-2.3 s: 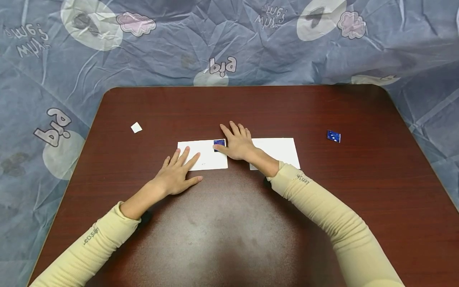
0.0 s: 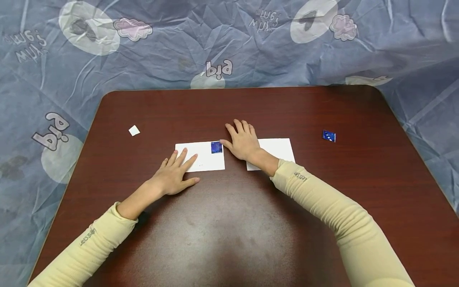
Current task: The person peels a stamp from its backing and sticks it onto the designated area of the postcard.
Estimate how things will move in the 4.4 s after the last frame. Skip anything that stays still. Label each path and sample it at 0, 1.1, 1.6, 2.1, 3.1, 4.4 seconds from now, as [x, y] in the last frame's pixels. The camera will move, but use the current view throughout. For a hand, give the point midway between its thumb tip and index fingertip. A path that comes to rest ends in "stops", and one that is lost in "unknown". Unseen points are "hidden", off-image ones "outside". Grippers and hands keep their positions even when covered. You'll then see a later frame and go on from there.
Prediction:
blue postage stamp with moon pattern: [329, 136] [329, 136] [331, 136] [332, 134] [312, 144] [261, 157]
right hand: [228, 132] [326, 125] [338, 136] [337, 133] [316, 147] [265, 159]

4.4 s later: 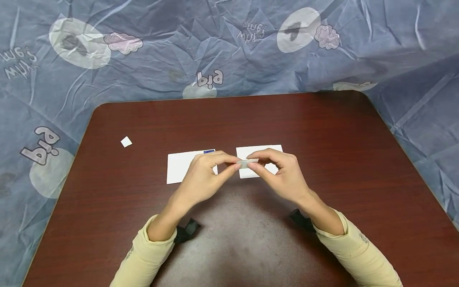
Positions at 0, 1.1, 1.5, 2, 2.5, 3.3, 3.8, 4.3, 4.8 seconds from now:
blue postage stamp with moon pattern: [247, 163] [229, 155] [231, 158] [232, 160] [233, 157] [231, 149] stops
left hand: [246, 165] [233, 154] [234, 156] [235, 158] stops
right hand: [253, 165] [244, 156] [244, 155] [244, 155] [244, 156] [240, 152] [239, 154] [239, 152] [241, 148]

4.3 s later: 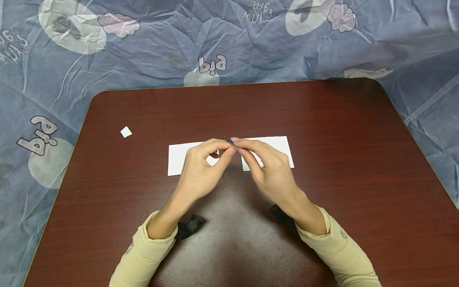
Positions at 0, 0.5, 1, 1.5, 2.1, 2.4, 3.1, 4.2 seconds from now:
blue postage stamp with moon pattern: [233, 144] [236, 143] [239, 145] [243, 146] [246, 147] [249, 145] [260, 137] [264, 134]
small white backing paper: hidden [239, 148] [241, 150] [243, 153] [246, 155] [247, 155] [240, 140] [162, 116]
left hand: [239, 150] [241, 152] [243, 154] [244, 157] [245, 159] [245, 161] [238, 152] [166, 123]
right hand: [242, 147] [244, 144] [248, 142] [251, 142] [253, 141] [257, 138] [268, 128] [274, 126]

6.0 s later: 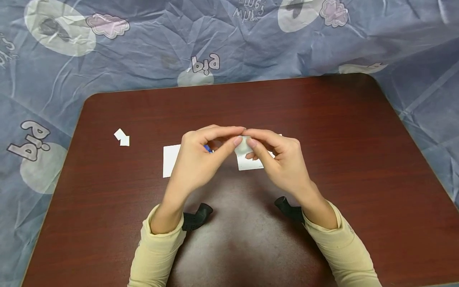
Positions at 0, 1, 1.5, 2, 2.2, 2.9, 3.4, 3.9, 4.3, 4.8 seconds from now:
blue postage stamp with moon pattern: [244, 145] [250, 134] [255, 131] [249, 132] [250, 133] [257, 140] [262, 132] [272, 124] [274, 121] [279, 131]
left hand: [246, 136] [246, 127] [248, 131] [247, 134] [247, 134] [257, 139] [261, 133] [260, 166] [257, 176] unknown
right hand: [251, 139] [258, 134] [264, 133] [256, 131] [255, 130] [265, 135] [273, 134] [281, 123] [283, 120] [288, 129]

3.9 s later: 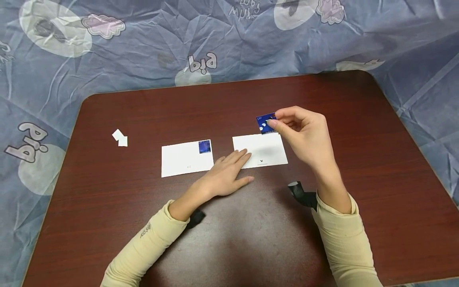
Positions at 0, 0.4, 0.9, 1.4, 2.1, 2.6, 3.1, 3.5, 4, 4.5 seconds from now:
blue postage stamp with moon pattern: [268, 123] [271, 120] [277, 129] [277, 138] stops
left hand: [258, 165] [255, 175] unknown
right hand: [277, 121] [279, 118] [285, 128] [285, 138] [284, 136] [284, 134] [284, 132] [287, 126] [288, 120] [290, 126]

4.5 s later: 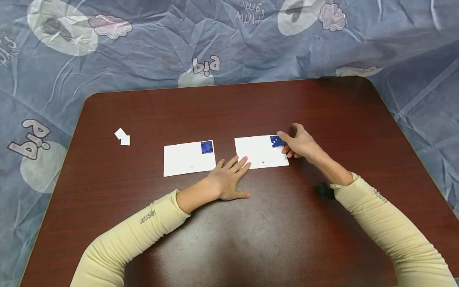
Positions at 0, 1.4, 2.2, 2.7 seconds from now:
right hand: [292, 128] [283, 131] [283, 133] unknown

